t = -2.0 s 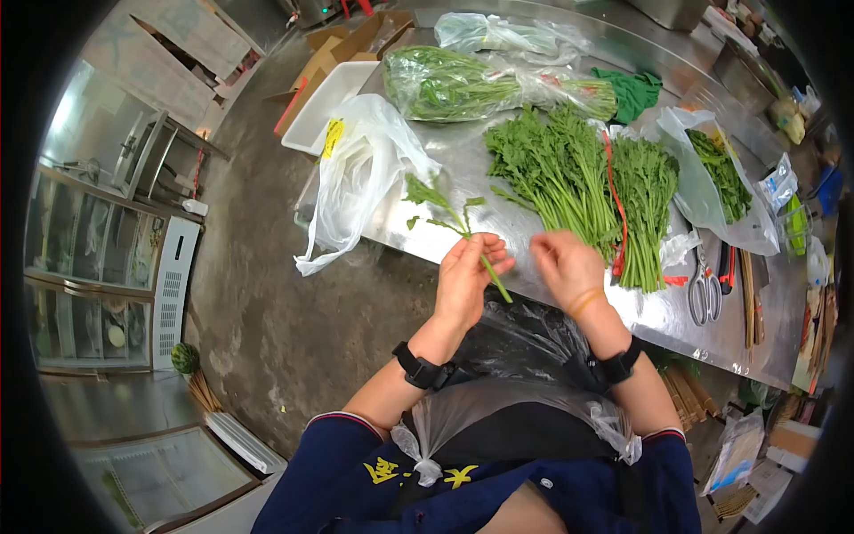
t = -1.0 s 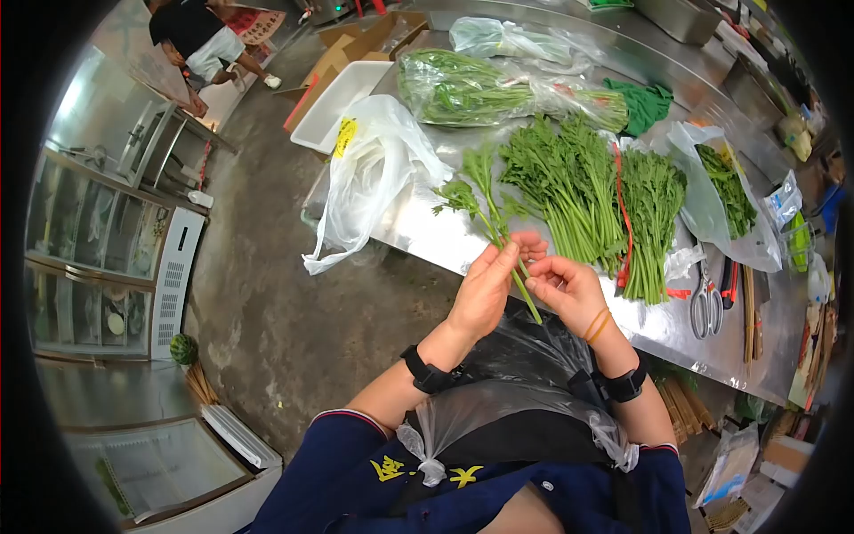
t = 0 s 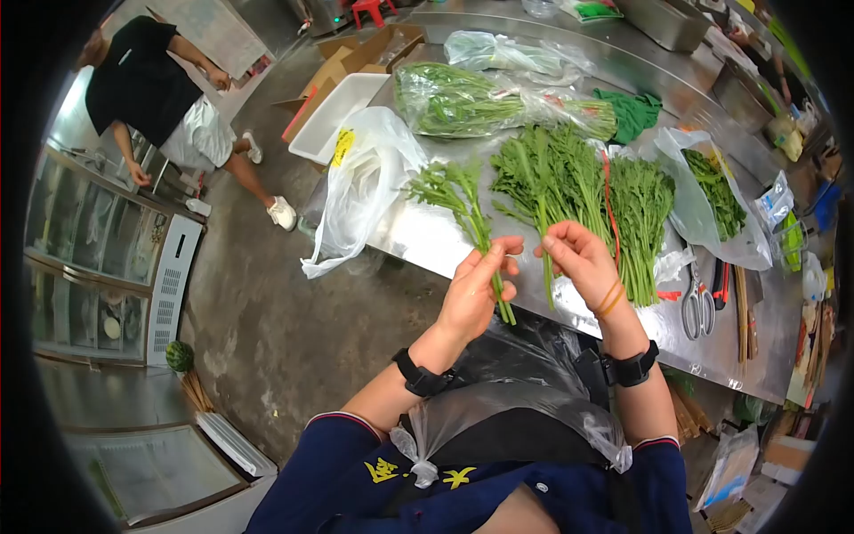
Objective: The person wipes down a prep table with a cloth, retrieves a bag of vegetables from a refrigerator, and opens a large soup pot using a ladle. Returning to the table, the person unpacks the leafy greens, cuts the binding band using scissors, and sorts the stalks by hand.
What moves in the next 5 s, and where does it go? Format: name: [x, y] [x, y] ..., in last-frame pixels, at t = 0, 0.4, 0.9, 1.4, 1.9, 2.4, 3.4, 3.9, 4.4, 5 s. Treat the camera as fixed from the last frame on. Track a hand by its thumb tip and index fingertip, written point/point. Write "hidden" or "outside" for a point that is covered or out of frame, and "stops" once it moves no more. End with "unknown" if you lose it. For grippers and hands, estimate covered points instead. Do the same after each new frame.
bunch of leafy green stalks: [476, 230] [475, 231] [442, 230] [385, 217] [466, 224] [486, 208] [473, 218] [462, 223] [469, 227] [481, 227]
thin green stalk with few leaves: [544, 230] [525, 252] [496, 267] [477, 189] [477, 189] hidden hidden hidden hidden hidden
leafy green stalk: hidden hidden hidden hidden [603, 177] [508, 185] [498, 202] hidden hidden hidden
leafy green stalk: hidden hidden hidden hidden hidden hidden hidden hidden [615, 193] [503, 206]
left hand: [495, 242]/[516, 239] [496, 247]/[517, 237] [470, 236]/[478, 231] [412, 217]/[431, 212] [491, 226]/[504, 222] [517, 218]/[531, 217] [493, 227]/[512, 231] [482, 224]/[497, 236] [494, 229]/[510, 233] [508, 229]/[524, 231]
right hand: [548, 237]/[545, 236] [526, 254]/[525, 249] [506, 279]/[499, 271] [574, 206]/[581, 194] [627, 200]/[623, 197] [545, 247]/[551, 236] [522, 274]/[525, 266] [596, 230]/[606, 222] [626, 218]/[625, 212] [534, 264]/[541, 253]

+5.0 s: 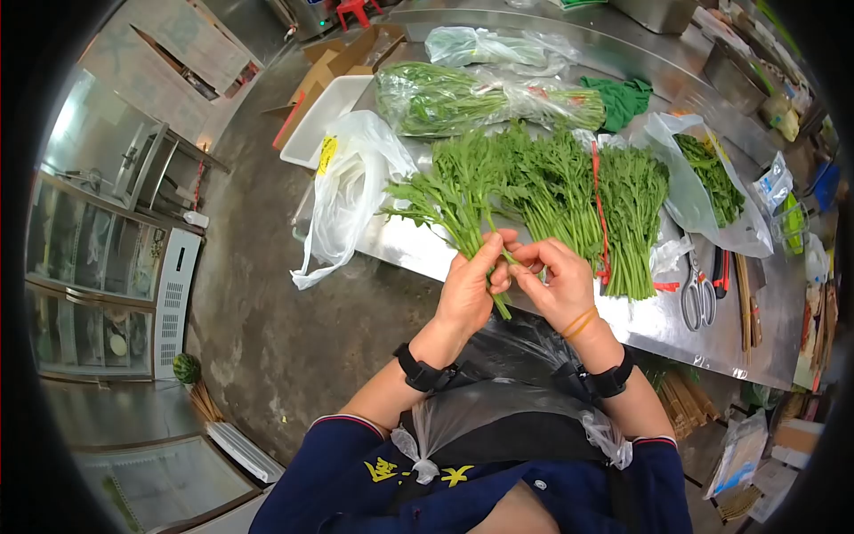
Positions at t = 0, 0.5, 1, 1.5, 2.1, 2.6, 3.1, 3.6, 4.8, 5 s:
bunch of leafy green stalks: [463, 230] [443, 229] [479, 230] [458, 230] [445, 237] [452, 232] [465, 224] [452, 229] [434, 237] [423, 234]
leafy green stalk: hidden hidden [535, 218] [487, 221] hidden hidden hidden hidden hidden hidden
leafy green stalk: hidden hidden hidden hidden hidden [600, 194] [518, 196] [516, 202] hidden hidden
left hand: [490, 231]/[509, 231] [464, 229]/[484, 233] [514, 249]/[517, 247] [495, 254]/[503, 250] [465, 237]/[479, 242] [471, 239]/[488, 242] [499, 231]/[507, 231] [487, 237]/[495, 236] [458, 244]/[471, 244] [445, 238]/[456, 236]
right hand: [520, 265]/[527, 254] [586, 222]/[593, 220] [533, 243]/[535, 241] [514, 237]/[518, 248] [597, 230]/[605, 222] [613, 214]/[614, 210] [538, 242]/[544, 234] [512, 274]/[516, 258] [503, 219]/[505, 230] [554, 226]/[553, 230]

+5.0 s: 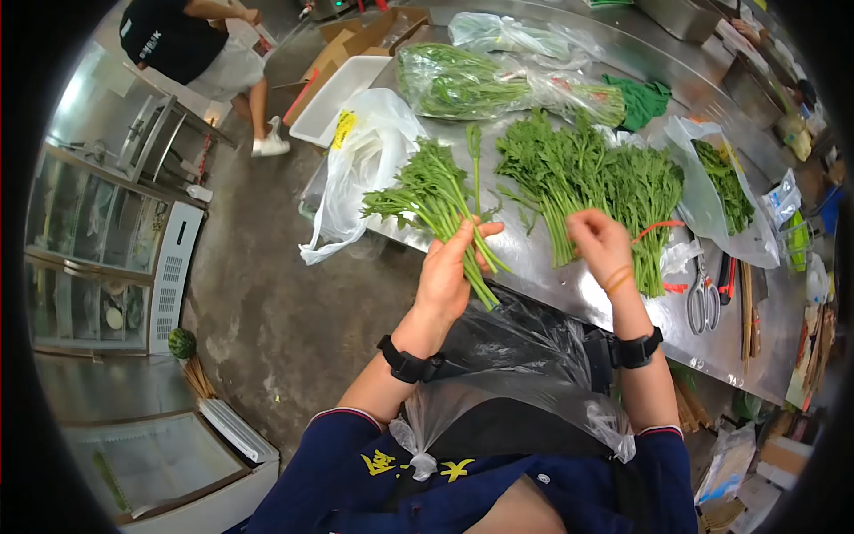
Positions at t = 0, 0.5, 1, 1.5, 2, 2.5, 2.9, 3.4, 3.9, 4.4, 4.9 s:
bunch of leafy green stalks: [443, 214] [445, 210] [445, 208] [472, 197] [507, 198] [494, 224] [444, 225] [458, 225] [485, 229] [452, 225] [458, 224]
leafy green stalk: hidden hidden [641, 172] [580, 144] [546, 198] hidden hidden hidden hidden hidden hidden
leafy green stalk: hidden hidden hidden hidden hidden hidden hidden [624, 171] [515, 211] hidden hidden
left hand: [466, 219]/[476, 218] [463, 213]/[474, 214] [470, 212]/[483, 214] [507, 205]/[514, 201] [540, 217]/[546, 215] [512, 251]/[520, 258] [468, 226]/[479, 233] [483, 233]/[496, 230] [511, 251]/[525, 253] [474, 236]/[483, 245] [481, 228]/[496, 230]
right hand: [573, 216]/[571, 221] [611, 221]/[616, 216] [647, 198]/[647, 194] [597, 209]/[599, 200] [563, 216]/[555, 205] [539, 189]/[538, 176] [600, 219]/[609, 216] [620, 190]/[606, 187] [521, 226]/[516, 225] [601, 209]/[610, 207] [536, 254]/[537, 248]

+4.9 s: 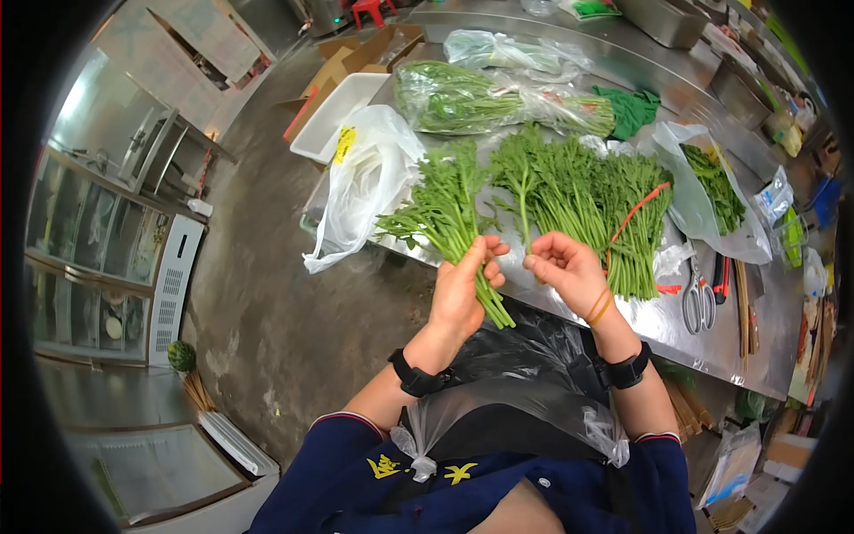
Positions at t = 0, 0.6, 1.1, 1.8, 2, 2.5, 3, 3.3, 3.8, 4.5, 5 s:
leafy green stalk: hidden hidden hidden [602, 193] [602, 187] [493, 219] hidden hidden hidden hidden hidden
left hand: [477, 235]/[492, 237] [469, 239]/[482, 240] [476, 240]/[488, 242] [474, 241]/[487, 245] [480, 240]/[493, 243] [492, 237]/[509, 240] [474, 239]/[487, 243] [497, 242]/[509, 243] [493, 247]/[504, 250] [478, 234]/[490, 238] [468, 239]/[479, 246]
right hand: [530, 258]/[530, 253] [580, 216]/[588, 215] [591, 210]/[595, 208] [611, 217]/[611, 220] [628, 208]/[631, 209] [512, 261]/[517, 254] [622, 227]/[627, 217] [578, 221]/[583, 209] [511, 253]/[508, 235] [515, 241]/[518, 229] [555, 228]/[555, 222]

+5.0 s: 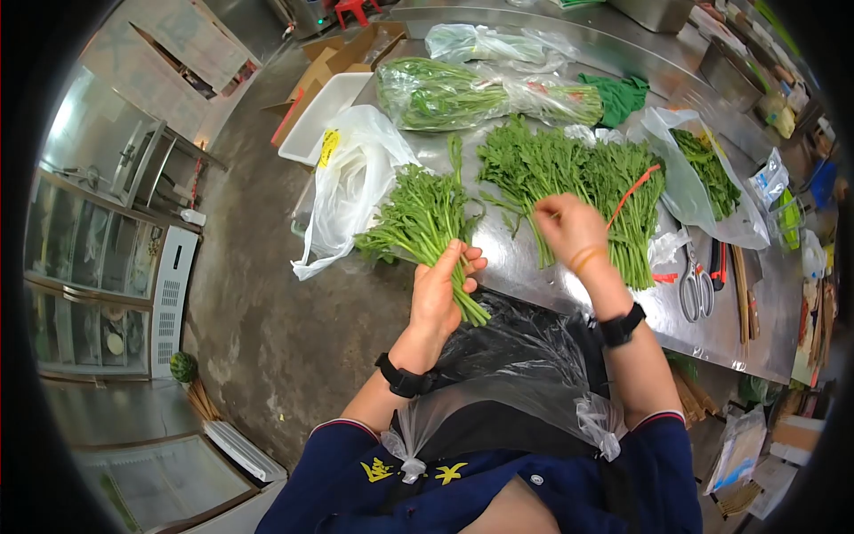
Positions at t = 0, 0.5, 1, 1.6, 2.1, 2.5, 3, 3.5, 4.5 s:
bunch of leafy green stalks: [428, 232] [438, 233] [443, 228] [463, 216] [453, 216] [466, 218] [466, 214] [470, 220] [439, 226]
leafy green stalk: hidden hidden [608, 170] [527, 183] [528, 199] [511, 206] hidden hidden hidden
left hand: [454, 238]/[466, 244] [462, 240]/[471, 245] [468, 235]/[473, 245] [490, 217]/[500, 217] [486, 224]/[494, 226] [496, 231]/[499, 230] [490, 233]/[499, 233] [493, 242]/[506, 244] [467, 237]/[476, 239]
right hand: [544, 222]/[543, 215] [575, 204]/[577, 206] [604, 176]/[595, 176] [526, 228]/[521, 220] [521, 227]/[513, 228] [507, 247]/[506, 233] [505, 244]/[505, 228] [507, 236]/[504, 246] [593, 208]/[598, 207]

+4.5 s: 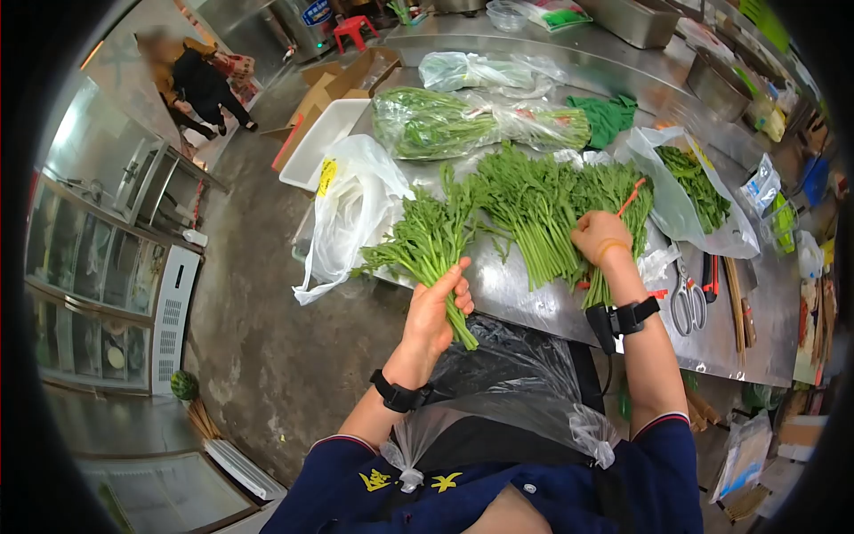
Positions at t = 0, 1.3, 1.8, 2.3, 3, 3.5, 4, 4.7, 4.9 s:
bunch of leafy green stalks: [430, 254] [449, 250] [447, 252] [443, 252] [402, 253] [393, 256] [449, 253] [439, 252] [429, 256]
left hand: [456, 264]/[465, 265] [485, 269]/[487, 261] [483, 271]/[485, 270] [477, 277]/[475, 277] [430, 263]/[434, 253] [415, 257]/[426, 259] [475, 262]/[485, 263] [477, 274]/[477, 281] [468, 278]/[468, 285]
right hand: [580, 231]/[585, 230] [490, 265]/[493, 265] [497, 257]/[492, 265] [487, 254]/[485, 261] [461, 299]/[458, 286] [569, 233]/[574, 224] [512, 248]/[514, 242] [474, 263]/[485, 259] [465, 257]/[473, 259]

